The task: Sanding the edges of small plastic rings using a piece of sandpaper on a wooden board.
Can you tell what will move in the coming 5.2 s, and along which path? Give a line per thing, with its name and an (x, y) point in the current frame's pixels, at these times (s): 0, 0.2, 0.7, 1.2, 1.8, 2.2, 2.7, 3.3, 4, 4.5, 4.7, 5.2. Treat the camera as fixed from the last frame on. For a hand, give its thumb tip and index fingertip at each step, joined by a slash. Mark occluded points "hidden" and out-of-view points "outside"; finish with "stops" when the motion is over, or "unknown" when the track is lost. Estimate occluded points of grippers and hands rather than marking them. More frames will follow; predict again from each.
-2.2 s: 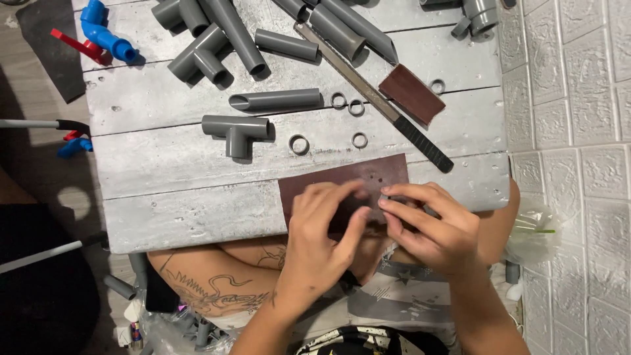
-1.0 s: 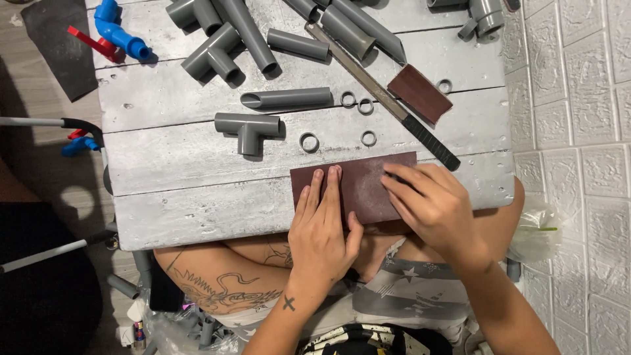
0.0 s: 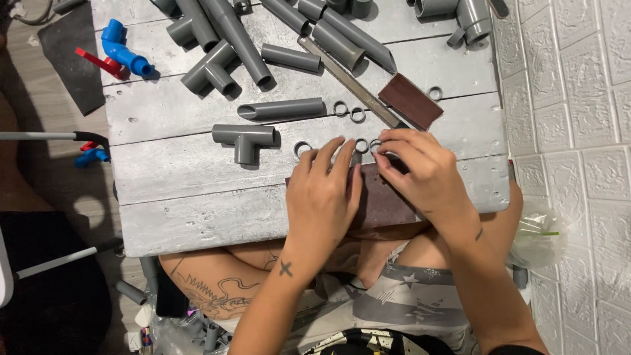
small grey plastic ring: (376, 146) (372, 145) (370, 145) (371, 145) (370, 145) (370, 146) (369, 145) (369, 144) (366, 161) (361, 166) (359, 168) (354, 161)
small grey plastic ring: (361, 146) (358, 145) (357, 145) (357, 146) (356, 146) (356, 146) (356, 146) (355, 146) (334, 149) (336, 148) (336, 148) (340, 164)
left hand: (355, 165)/(353, 138) (356, 154)/(354, 127) (357, 151)/(353, 139) (358, 153)/(352, 140) (357, 154)/(351, 140) (358, 153)/(352, 139) (357, 154)/(352, 141) (358, 154)/(352, 139) (353, 224)/(347, 195) (332, 146)/(332, 119) (333, 158)/(337, 138) (340, 169)/(338, 135)
right hand: (380, 152)/(381, 150) (377, 151)/(376, 144) (372, 147)/(367, 143) (371, 149)/(369, 140) (368, 148)/(370, 138) (376, 152)/(368, 142) (374, 149)/(366, 145) (374, 148)/(371, 145) (367, 167)/(363, 154) (368, 198)/(364, 188) (359, 172)/(356, 163) (361, 162)/(354, 157)

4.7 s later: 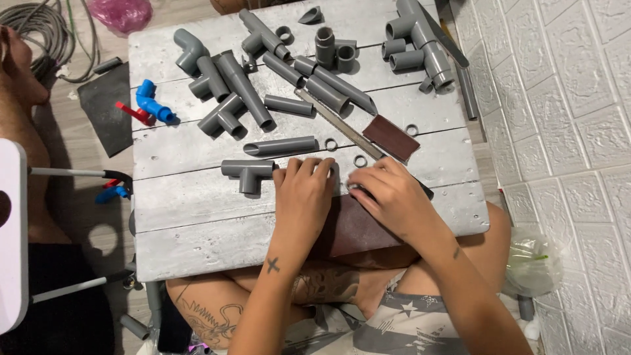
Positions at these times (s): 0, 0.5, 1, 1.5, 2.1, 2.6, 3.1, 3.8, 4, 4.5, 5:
small grey plastic ring: (353, 186) (348, 180) (349, 178) (354, 182) (367, 231) (369, 228) (359, 226) (378, 227) (356, 216) (379, 217) (356, 228)
small grey plastic ring: (333, 170) (336, 183) (336, 187) (332, 180) stops
left hand: (330, 179)/(333, 161) (336, 188)/(333, 158) (336, 186)/(333, 156) (329, 180)/(333, 153) (342, 235)/(337, 206) stops
right hand: (353, 190)/(350, 182) (355, 182)/(348, 176) (350, 181)/(346, 181) (355, 187)/(348, 183) (368, 239)/(360, 234) (379, 244)/(367, 234) (370, 237)/(356, 230) (393, 239)/(376, 231) (372, 222)/(355, 219) (393, 225)/(372, 220) (368, 236)/(350, 231)

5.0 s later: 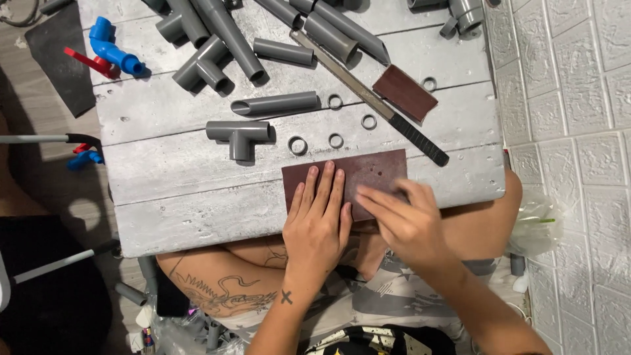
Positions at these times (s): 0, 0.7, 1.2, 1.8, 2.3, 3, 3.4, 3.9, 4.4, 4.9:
small grey plastic ring: (362, 194) (362, 197) (378, 179) (362, 199) (357, 192) (373, 204) (371, 200) (363, 187) (407, 325) (360, 149)
left hand: (347, 200)/(341, 169) (348, 201)/(342, 170) (348, 203)/(341, 172) (346, 202)/(340, 171) (346, 202)/(340, 170) (346, 200)/(340, 168) (346, 201)/(340, 169) (345, 205)/(339, 174) (338, 171)/(342, 143) (339, 152)/(336, 128)
right hand: (375, 203)/(356, 197) (375, 207)/(354, 200) (393, 191)/(373, 182) (370, 207)/(359, 201) (368, 197)/(354, 191) (382, 221)/(369, 206) (381, 212)/(366, 202) (363, 199)/(357, 190) (401, 339)/(426, 335) (358, 158)/(356, 152)

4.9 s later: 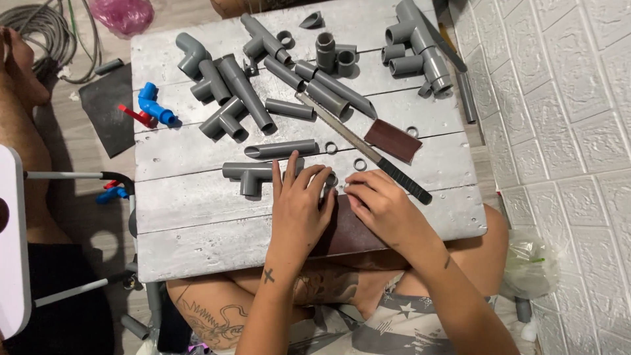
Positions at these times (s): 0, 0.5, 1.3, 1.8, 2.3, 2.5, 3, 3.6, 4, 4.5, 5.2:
small grey plastic ring: (349, 187) (342, 180) (341, 178) (371, 225) (375, 226) (374, 237) (376, 236) (360, 226) (358, 222) (365, 216) (358, 219)
left hand: (332, 190)/(329, 169) (331, 183)/(331, 168) (331, 183)/(331, 170) (339, 223)/(338, 204) (342, 233)/(337, 208) stops
right hand: (347, 195)/(345, 190) (342, 180)/(336, 171) (340, 179)/(339, 177) (371, 235)/(367, 230) (378, 232)/(371, 229) (377, 245)/(370, 241) (379, 244)/(371, 239) (365, 234)/(355, 231) (364, 231)/(353, 226) (368, 226)/(360, 221) (364, 228)/(353, 224)

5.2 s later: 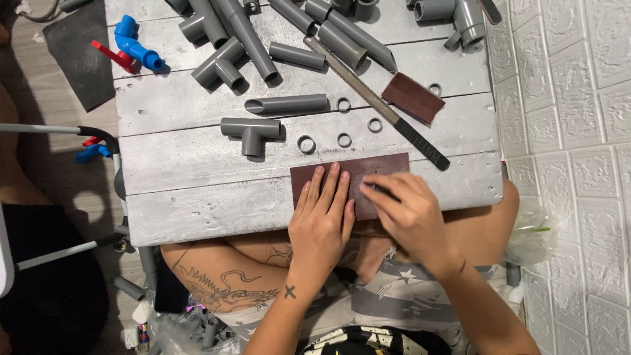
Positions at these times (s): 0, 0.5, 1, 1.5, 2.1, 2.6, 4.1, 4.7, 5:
small grey plastic ring: (368, 184) (387, 184) (368, 195) (401, 203) (418, 228) (359, 143) (383, 207) (369, 212) (381, 208)
small grey plastic ring: (344, 140) (344, 140) (344, 140) (344, 140) (344, 140) (342, 141) (340, 160) stops
left hand: (349, 198)/(346, 171) (350, 198)/(346, 171) (349, 197)/(346, 171) (347, 203)/(343, 175) (316, 177)/(312, 166) (339, 151)/(338, 128) (341, 206)/(336, 180) (366, 235)/(340, 200) (364, 239)/(338, 204)
right hand: (373, 194)/(362, 189) (391, 193)/(378, 187) (372, 201)/(361, 198) (398, 219)/(409, 207) (412, 240)/(426, 242) (361, 150)/(361, 140) (387, 214)/(381, 204) (372, 218)/(368, 214) (381, 218)/(378, 213)

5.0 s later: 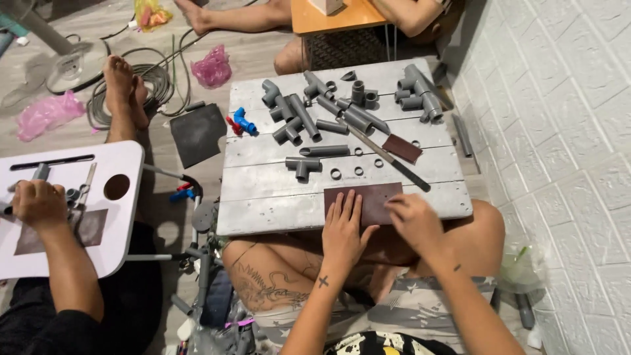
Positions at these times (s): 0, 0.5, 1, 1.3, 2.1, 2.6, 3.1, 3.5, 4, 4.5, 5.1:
small grey plastic ring: (390, 205) (388, 200) (373, 161) (372, 172) (378, 192) (385, 195) (390, 193) (387, 192) stops
left hand: (378, 227)/(359, 197) (376, 220)/(358, 191) (368, 202)/(357, 183) (367, 190)/(358, 170) (369, 203)/(360, 181) (371, 206)/(363, 184) (370, 204)/(363, 182) (369, 204)/(363, 182) (370, 207)/(363, 185) (369, 206)/(361, 184) (377, 214)/(361, 185)
right hand: (391, 213)/(388, 209) (387, 204)/(385, 199) (374, 172)/(375, 162) (374, 176)/(370, 168) (386, 202)/(383, 189) (387, 200)/(386, 189) (391, 200)/(388, 196) (388, 200)/(385, 195) (388, 201)/(379, 199) (390, 203)/(379, 199) (385, 198)/(381, 194)

